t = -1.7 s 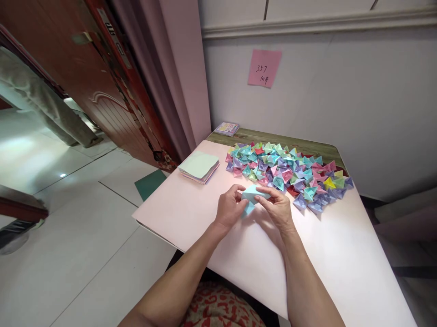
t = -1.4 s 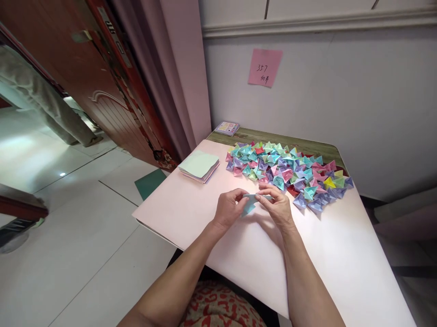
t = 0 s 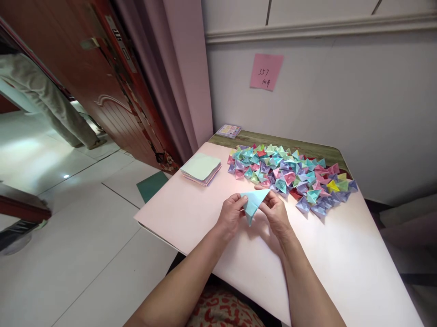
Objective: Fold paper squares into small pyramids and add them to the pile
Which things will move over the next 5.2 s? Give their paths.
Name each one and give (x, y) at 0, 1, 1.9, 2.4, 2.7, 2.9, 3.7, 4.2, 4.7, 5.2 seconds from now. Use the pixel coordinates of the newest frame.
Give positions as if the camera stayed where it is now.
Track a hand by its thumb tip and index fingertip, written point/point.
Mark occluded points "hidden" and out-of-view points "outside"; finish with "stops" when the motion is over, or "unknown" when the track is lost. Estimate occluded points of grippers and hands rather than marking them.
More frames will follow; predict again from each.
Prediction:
light blue origami paper: (253, 202) (243, 208) (252, 197) (249, 200) (250, 201) (250, 201) (252, 197) (245, 207) (251, 208) (246, 212)
left hand: (250, 197)/(248, 200) (241, 196)/(243, 197) (252, 203)/(251, 191) (247, 190)/(246, 197) (253, 200)/(246, 193) (253, 200)/(246, 190) (251, 202)/(250, 193) (250, 204)/(246, 201) (249, 206)/(246, 206) (247, 207)/(242, 208)
right hand: (255, 202)/(256, 188) (255, 199)/(251, 192) (259, 204)/(260, 190) (258, 195)/(256, 200) (258, 194)/(258, 201) (257, 195)/(260, 191) (254, 203)/(256, 192) (249, 205)/(249, 206) (253, 202)/(251, 201) (252, 200)/(250, 203)

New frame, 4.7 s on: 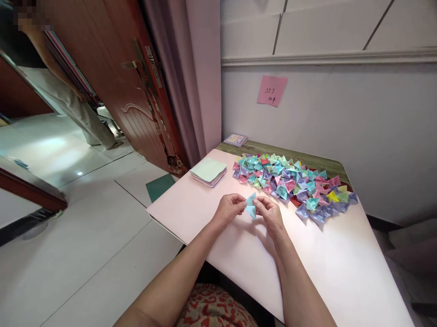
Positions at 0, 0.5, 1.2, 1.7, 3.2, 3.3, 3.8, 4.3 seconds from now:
light blue origami paper: (251, 206) (247, 210) (251, 196) (250, 196) (252, 193) (252, 193) (254, 197) (255, 199)
left hand: (249, 204)/(247, 205) (248, 205)/(244, 206) (248, 193)/(244, 195) (248, 192)/(243, 195) (252, 194)/(248, 195) (252, 193)/(248, 196) (251, 196)/(251, 195) (252, 198)/(253, 196)
right hand: (254, 201)/(252, 201) (253, 200)/(251, 203) (258, 198)/(257, 192) (254, 201)/(255, 192) (256, 200)/(257, 191) (256, 201)/(256, 191) (260, 195)/(256, 194) (259, 197)/(256, 197)

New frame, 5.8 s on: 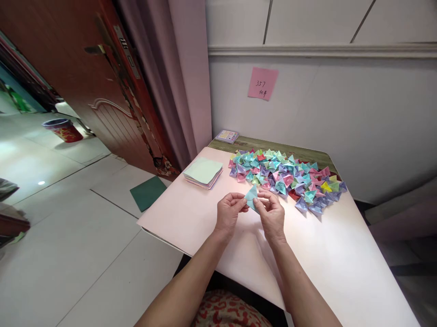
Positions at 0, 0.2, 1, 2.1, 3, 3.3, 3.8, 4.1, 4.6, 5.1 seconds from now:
light blue origami paper: (251, 197) (247, 196) (242, 201) (250, 215) (251, 210) (259, 213) (254, 226) (252, 215) (252, 216) (251, 224)
left hand: (249, 199)/(244, 198) (246, 202)/(240, 200) (245, 209)/(242, 209) (249, 213)/(247, 218) (258, 226)/(255, 213) (256, 215)/(257, 213) (255, 209)/(255, 222) (258, 221)/(258, 217) (247, 213)/(254, 210) (245, 225)/(249, 225)
right hand: (257, 199)/(258, 195) (253, 202)/(254, 193) (247, 208)/(247, 204) (271, 202)/(251, 215) (256, 210)/(255, 212) (269, 204)/(259, 211) (253, 223)/(253, 224) (253, 216)/(255, 217) (255, 217)/(253, 219) (254, 221)/(253, 222)

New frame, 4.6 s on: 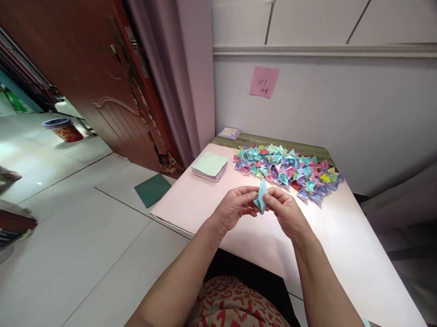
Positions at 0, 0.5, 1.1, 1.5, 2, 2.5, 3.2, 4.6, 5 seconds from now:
left hand: (258, 191)/(263, 191) (257, 200)/(259, 203) (264, 207)/(260, 209) (260, 201)/(256, 202) (261, 197)/(253, 189) (260, 198)/(255, 197) (266, 203)/(266, 198) (265, 189)/(260, 193) (266, 186)/(262, 191)
right hand: (264, 195)/(262, 199) (264, 198)/(262, 201) (268, 201)/(263, 203) (275, 198)/(276, 205) (263, 197)/(264, 190) (263, 199)/(265, 189) (272, 205)/(263, 200) (266, 193)/(264, 194) (265, 189)/(263, 193)

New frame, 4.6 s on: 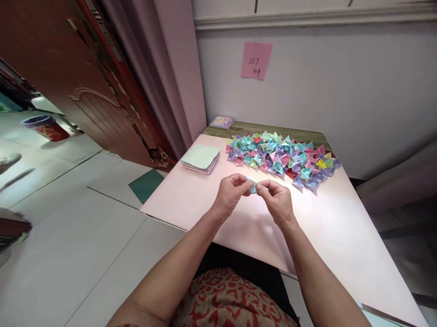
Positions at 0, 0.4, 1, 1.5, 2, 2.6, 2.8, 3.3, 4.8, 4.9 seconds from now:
light blue origami paper: (253, 187) (253, 186) (261, 176) (259, 175) (260, 179) (261, 183) (260, 185) (258, 181) stops
left hand: (255, 182)/(250, 186) (257, 178)/(253, 183) (268, 176)/(261, 180) (265, 176)/(258, 173) (262, 183)/(261, 174) (259, 179)/(259, 186) (261, 180)/(259, 187) (262, 181)/(256, 179) (261, 182)/(255, 175) (260, 183)/(256, 175)
right hand: (256, 185)/(255, 187) (256, 181)/(255, 184) (269, 176)/(266, 173) (267, 179)/(266, 172) (263, 179)/(262, 183) (264, 182)/(260, 180) (263, 183)/(260, 182) (262, 181)/(262, 179) (260, 185)/(259, 176) (260, 184)/(257, 178)

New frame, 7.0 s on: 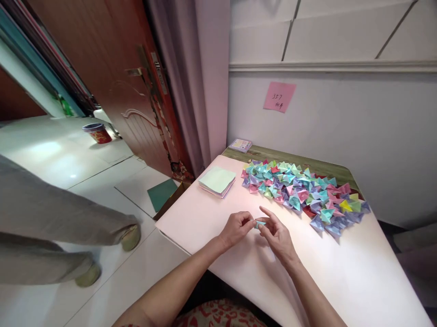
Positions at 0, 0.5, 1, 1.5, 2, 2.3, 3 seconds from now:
light blue origami paper: (259, 224) (242, 223) (242, 219) (265, 195) (265, 209) (263, 210) (259, 217)
left hand: (255, 221)/(252, 227) (223, 181)/(221, 182) (210, 180)/(211, 183) (258, 193)/(256, 188) (263, 209)/(263, 201) (266, 211)/(261, 214) (252, 216)/(257, 216)
right hand: (260, 223)/(261, 209) (274, 200)/(272, 199) (238, 227)/(239, 210) (258, 197)/(263, 188) (262, 213)/(265, 209) (262, 215)/(262, 215) (269, 218)/(265, 214)

